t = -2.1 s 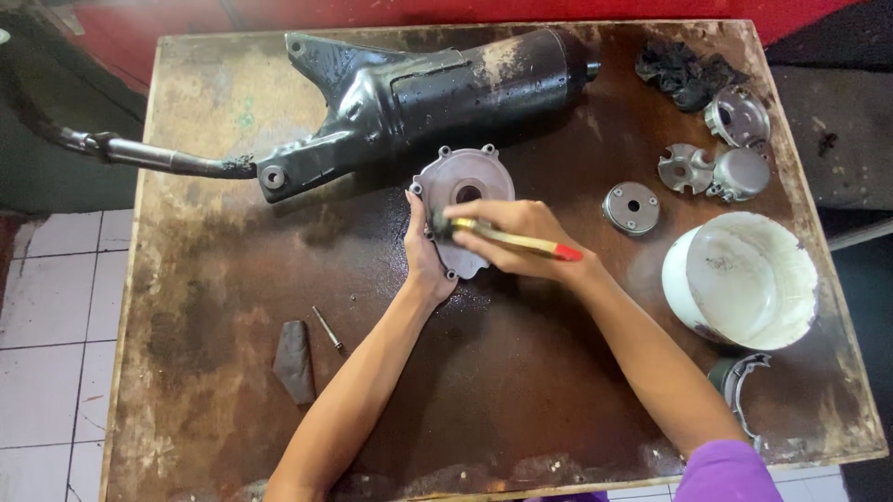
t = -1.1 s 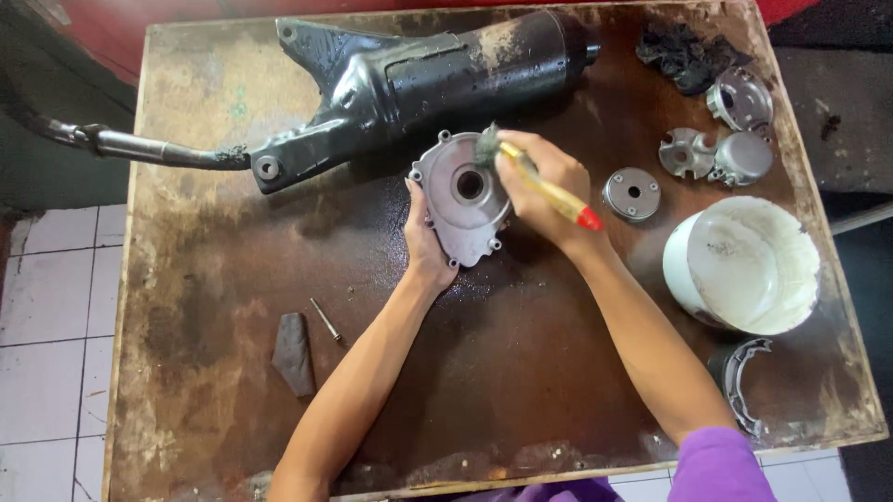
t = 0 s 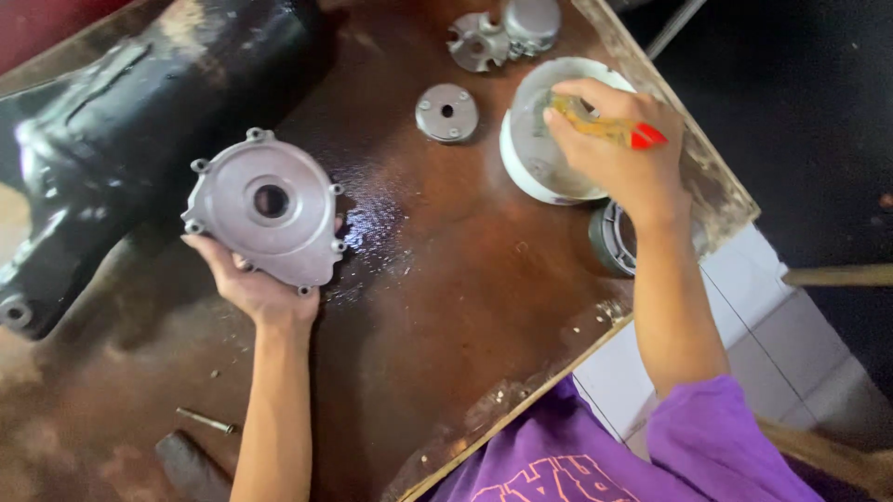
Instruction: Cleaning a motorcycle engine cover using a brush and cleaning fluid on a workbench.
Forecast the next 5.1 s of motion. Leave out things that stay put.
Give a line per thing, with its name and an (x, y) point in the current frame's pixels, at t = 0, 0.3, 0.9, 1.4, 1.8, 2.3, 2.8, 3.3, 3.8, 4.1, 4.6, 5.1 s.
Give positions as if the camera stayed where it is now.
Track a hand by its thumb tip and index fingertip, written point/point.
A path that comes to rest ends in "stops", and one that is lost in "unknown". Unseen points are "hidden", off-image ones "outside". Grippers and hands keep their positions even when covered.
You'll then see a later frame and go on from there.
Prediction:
silver metal engine cover: (266, 212) (265, 207) (252, 214) (250, 225) (247, 223) (250, 226) (259, 225) (261, 227) (274, 231) (275, 229) (262, 228) (253, 229)
wooden brush with red tip: (597, 127) (588, 122) (328, 191) (340, 225) (350, 224) (339, 214) (319, 268) (301, 222) (278, 201) (284, 201) (328, 193) (349, 256)
left hand: (174, 235)/(243, 176) (172, 235)/(239, 169) (168, 252)/(226, 197) (162, 256)/(225, 201) (168, 259)/(223, 204) (163, 258)/(225, 201) (171, 255)/(226, 200) (186, 248)/(251, 199) (183, 249)/(270, 196) (184, 249)/(275, 200) (186, 249)/(246, 199) (173, 259)/(223, 204)
right hand: (549, 112)/(557, 86) (567, 130)/(571, 118) (274, 206)/(260, 188) (280, 250)/(263, 232) (295, 233)/(277, 215) (280, 234)/(260, 214) (265, 287)/(236, 271) (239, 234)/(216, 211) (217, 227)/(191, 204) (227, 215)/(203, 203) (268, 210)/(254, 198) (297, 257)/(273, 237)

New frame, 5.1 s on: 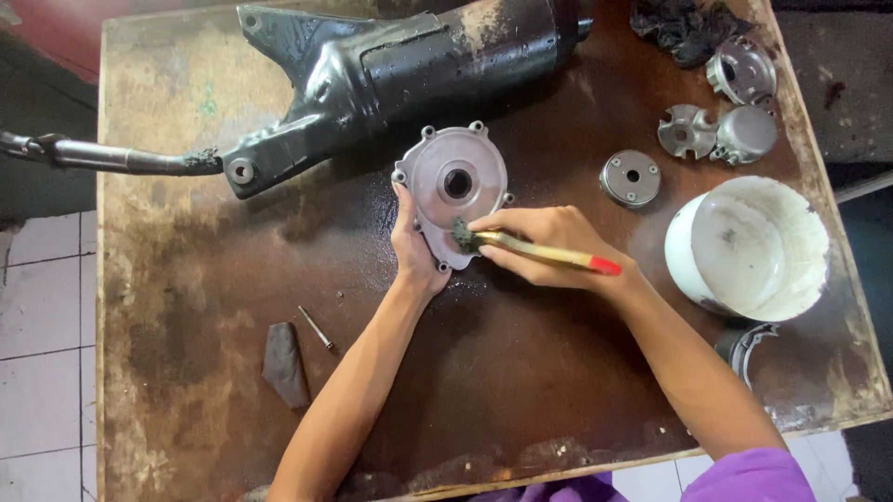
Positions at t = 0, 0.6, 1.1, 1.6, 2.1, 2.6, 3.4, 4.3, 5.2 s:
wooden brush with red tip: (534, 250) (535, 261) (534, 227) (542, 211) (516, 225) (511, 202) (527, 226) (537, 232) (515, 241)
left hand: (394, 186)/(437, 165) (394, 190)/(434, 168) (392, 187)/(438, 167) (395, 187)/(442, 169) (397, 186)/(447, 169) (407, 185)/(466, 176) (396, 187)/(448, 171) (376, 187)/(428, 159) (389, 187)/(440, 168)
right hand: (493, 230)/(485, 206) (496, 242)/(486, 221) (494, 210)/(491, 185) (489, 206)/(481, 182) (478, 199)/(473, 170) (462, 191)/(456, 161) (492, 211)/(484, 185) (495, 216)/(487, 192) (472, 225)/(462, 198)

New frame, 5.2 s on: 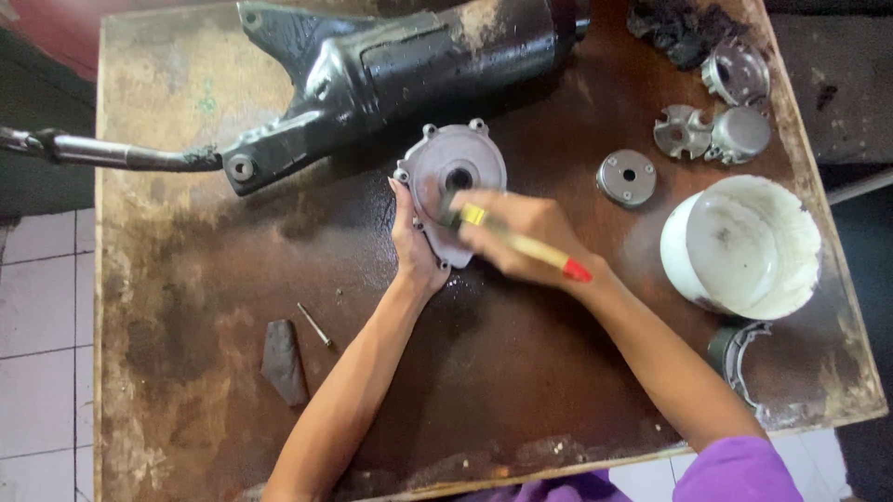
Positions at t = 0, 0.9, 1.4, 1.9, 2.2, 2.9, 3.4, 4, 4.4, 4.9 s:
silver metal engine cover: (451, 192) (466, 206) (468, 200) (450, 193) (450, 192) (452, 195) (455, 197) stops
wooden brush with red tip: (513, 241) (503, 220) (547, 200) (554, 220) (540, 227) (544, 215) (541, 225) (550, 209) (533, 233) (556, 221)
left hand: (390, 189)/(441, 170) (417, 197)/(459, 197) (424, 195)/(468, 184) (399, 191)/(438, 171) (393, 192)/(435, 171) (394, 193)/(439, 172) (398, 194)/(441, 175) (398, 191)/(446, 174) (402, 192)/(449, 177) (408, 187)/(413, 158)
right hand: (471, 225)/(462, 199) (457, 201)/(451, 170) (496, 198)/(486, 175) (501, 211)/(493, 188) (494, 223)/(485, 205) (498, 200)/(491, 189) (489, 217)/(480, 195) (497, 199)/(491, 174) (495, 210)/(489, 185) (501, 207)/(495, 180)

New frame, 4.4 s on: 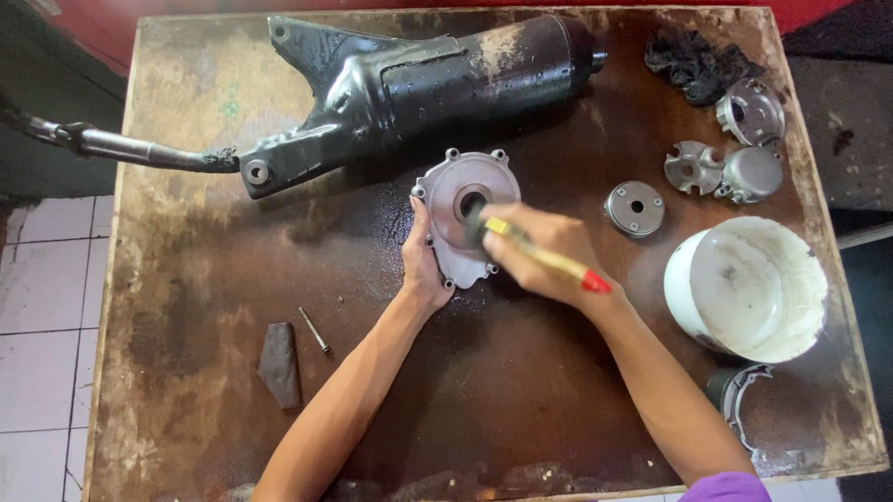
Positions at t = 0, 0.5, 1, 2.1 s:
silver metal engine cover: (467, 215) (464, 216) (474, 222) (470, 238)
wooden brush with red tip: (536, 252) (559, 243) (580, 247) (575, 288)
left hand: (411, 202)/(458, 191) (416, 198)/(424, 170) (430, 199)/(421, 167) (404, 199)/(486, 196)
right hand: (499, 227)/(495, 202) (506, 224)/(501, 197) (520, 236)/(508, 222) (514, 278)/(507, 252)

